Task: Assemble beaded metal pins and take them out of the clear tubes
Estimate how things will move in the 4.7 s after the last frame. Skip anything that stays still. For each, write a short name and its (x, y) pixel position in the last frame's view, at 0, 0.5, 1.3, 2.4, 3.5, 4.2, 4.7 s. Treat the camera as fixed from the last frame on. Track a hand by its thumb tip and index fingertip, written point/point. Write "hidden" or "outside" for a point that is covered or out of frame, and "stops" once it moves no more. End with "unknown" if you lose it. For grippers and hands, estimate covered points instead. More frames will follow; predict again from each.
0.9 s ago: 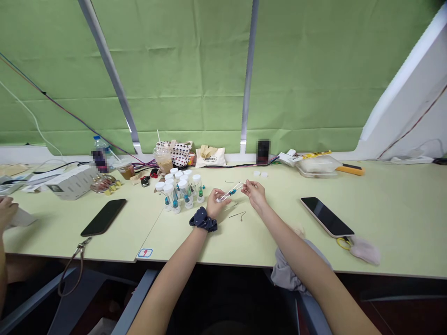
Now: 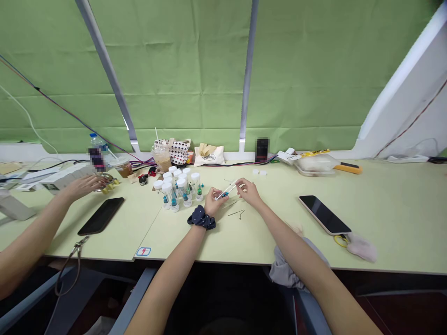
clear tube with a teal beaded pin: (227, 190) (221, 188) (223, 187) (218, 187) (228, 191) (231, 191) (228, 187)
white tube cap: (263, 172) (263, 172) (263, 176) hidden hidden (245, 181) (243, 181)
left hand: (229, 197)/(220, 194) (225, 192)/(216, 192) (226, 192)/(217, 192) (222, 190)/(214, 191) (229, 200)/(223, 194) (231, 199)/(225, 194) (228, 194)/(225, 191)
right hand: (237, 189)/(236, 184) (263, 184)/(263, 176) (263, 179)/(264, 179) (234, 205)/(233, 203) (238, 185)/(240, 185) (244, 173)/(243, 178) (242, 176)/(242, 178)

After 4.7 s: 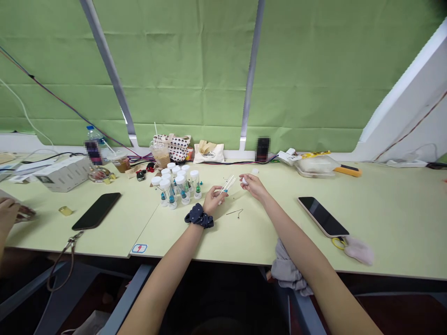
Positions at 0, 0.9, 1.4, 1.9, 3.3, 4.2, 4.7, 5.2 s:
clear tube with a teal beaded pin: (227, 186) (229, 192) (230, 194) (228, 194) (226, 188) (211, 182) (202, 179) (202, 179)
white tube cap: (244, 181) (239, 184) (242, 184) (241, 184) (231, 179) (211, 171) (201, 169) (201, 169)
left hand: (227, 193)/(224, 189) (232, 198)/(228, 192) (233, 199)/(229, 193) (231, 199)/(227, 193) (227, 195)/(225, 190) (213, 192)/(209, 186) (223, 197)/(220, 187) (201, 172)/(199, 163)
right hand: (242, 175)/(241, 177) (236, 177)/(238, 183) (237, 182)/(239, 187) (233, 184)/(237, 187) (226, 184)/(229, 180) (225, 193)/(224, 193) (226, 194)/(225, 194) (233, 186)/(232, 189)

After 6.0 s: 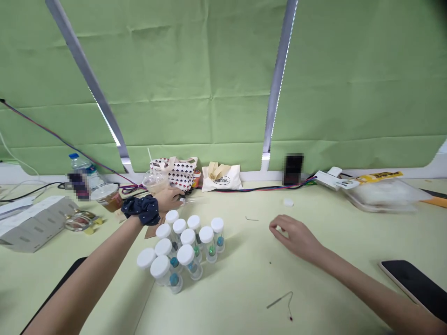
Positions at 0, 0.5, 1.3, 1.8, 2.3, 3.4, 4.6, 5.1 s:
clear plastic tube: (191, 201) (196, 216) (217, 277) hidden hidden hidden hidden hidden
metal pin with dangling chain: (281, 299) (281, 299) (281, 299) (281, 299) (281, 299) (276, 300) (273, 273) (271, 275)
left hand: (183, 202)/(185, 196) (186, 207)/(191, 202) (205, 301)/(218, 250) (247, 273)/(254, 250) (267, 289)/(269, 262) (266, 283)/(263, 272) (269, 286)/(266, 274) (274, 293)/(272, 280)
right hand: (275, 230)/(273, 234) (275, 242)/(270, 243) (224, 235)/(217, 238) (269, 237)/(266, 234) (266, 281)/(271, 267) (282, 310)/(281, 309) (274, 282)/(270, 280) (293, 263)/(269, 255)

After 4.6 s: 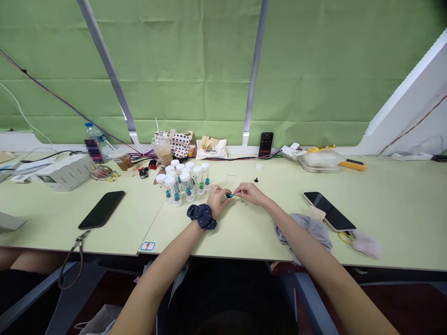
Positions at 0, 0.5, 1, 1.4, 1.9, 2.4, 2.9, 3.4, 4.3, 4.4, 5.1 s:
metal pin with dangling chain: (236, 195) (234, 193) (220, 180) stops
teal bead: (229, 195) (230, 196) (221, 187) stops
small metal hex key: (231, 175) (231, 175) (231, 175) (231, 175) (233, 178) (243, 187) stops
left hand: (232, 198)/(232, 194) (234, 199)/(234, 194) (227, 190)/(224, 187) stops
right hand: (235, 194)/(234, 195) (243, 178)/(233, 181) (240, 189)/(238, 187) (234, 178)/(232, 175) (235, 181)/(234, 178) (242, 183)/(243, 183) (245, 193)/(244, 192) (243, 191)/(240, 193) (244, 190)/(241, 192) stops

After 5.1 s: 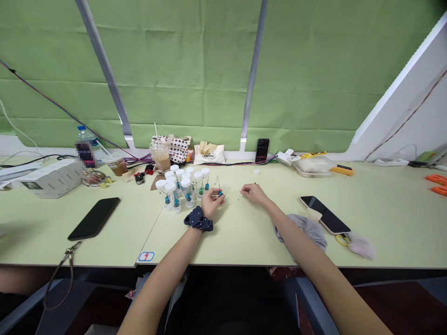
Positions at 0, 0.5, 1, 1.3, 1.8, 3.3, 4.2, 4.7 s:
small metal hex key: (241, 192) (241, 195) (240, 194) (241, 195) (240, 196) (238, 198) (234, 192) (231, 194)
right hand: (242, 192)/(242, 195) (242, 196)/(241, 197) (243, 196)/(240, 196) (244, 197)/(240, 196) (243, 196)/(240, 197) (239, 200)/(239, 200) (233, 193)/(234, 194) (232, 194)/(232, 196)

